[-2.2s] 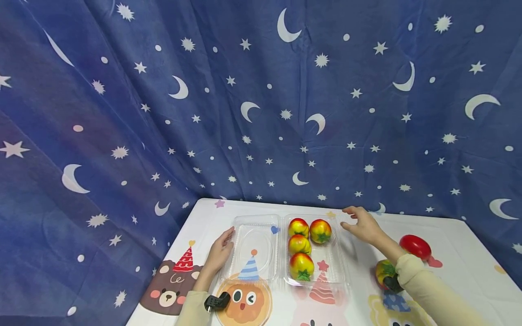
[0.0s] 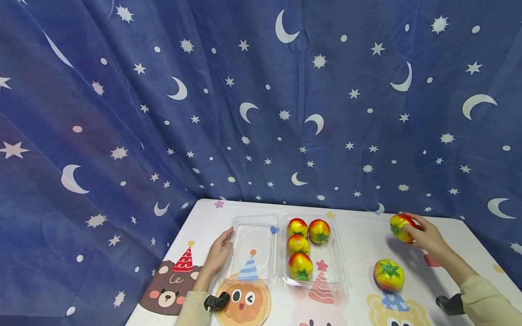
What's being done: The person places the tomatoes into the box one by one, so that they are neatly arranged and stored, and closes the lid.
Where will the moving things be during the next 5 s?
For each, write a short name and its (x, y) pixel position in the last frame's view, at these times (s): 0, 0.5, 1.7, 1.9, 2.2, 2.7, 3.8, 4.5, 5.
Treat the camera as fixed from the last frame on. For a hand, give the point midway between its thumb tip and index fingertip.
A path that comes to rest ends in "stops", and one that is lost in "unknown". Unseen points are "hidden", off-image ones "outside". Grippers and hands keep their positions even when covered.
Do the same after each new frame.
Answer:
red and yellow tomato: (404, 227) (388, 225) (350, 225) (343, 226) (334, 231) (327, 238) (323, 248) stops
right hand: (403, 219) (385, 218) (349, 220) (342, 221) (334, 226) (328, 236) (326, 246) (329, 240) (358, 232)

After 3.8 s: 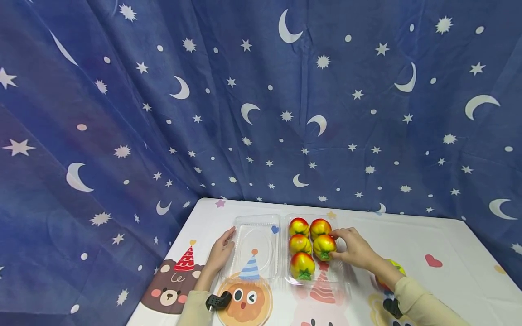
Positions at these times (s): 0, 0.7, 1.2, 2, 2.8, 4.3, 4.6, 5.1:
red and yellow tomato: (391, 274) (391, 274) (391, 274) (391, 274) (389, 278) (362, 252) (355, 251) (341, 253)
right hand: (328, 245) (331, 240) (360, 232) (383, 257) (383, 268) (356, 243) (349, 242) (336, 244)

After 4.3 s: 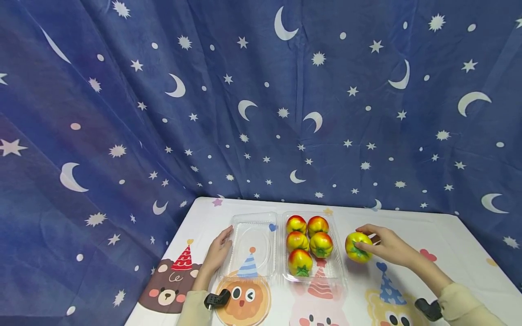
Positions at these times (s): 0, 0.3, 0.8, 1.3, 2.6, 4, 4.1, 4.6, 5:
red and yellow tomato: (359, 247) (352, 246) (338, 249) (331, 253) (327, 265) stops
clear plastic clamshell box: (283, 247) (283, 247) (283, 247) (283, 247) (283, 247) (286, 243) (287, 243) (290, 241) (296, 240)
left hand: (231, 232) (231, 233) (231, 233) (231, 233) (231, 229) (238, 205) (239, 203) (248, 194) (263, 187)
right hand: (354, 238) (346, 237) (333, 240) (326, 247) (327, 252) (338, 247) stops

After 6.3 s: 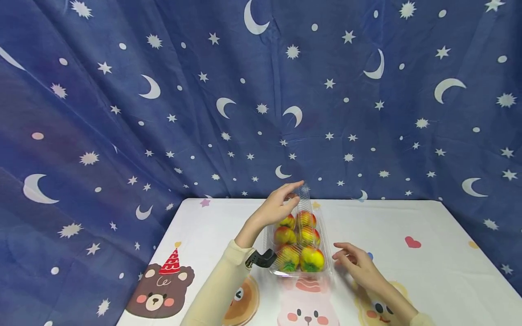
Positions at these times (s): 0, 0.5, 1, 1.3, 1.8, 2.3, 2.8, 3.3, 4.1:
left hand: (302, 190) (314, 198) (319, 203) (321, 205) (317, 201) (320, 207) (321, 214) (322, 215) unknown
right hand: (334, 249) (332, 251) (334, 250) (334, 252) (333, 251) (333, 250) (330, 258) (327, 261) unknown

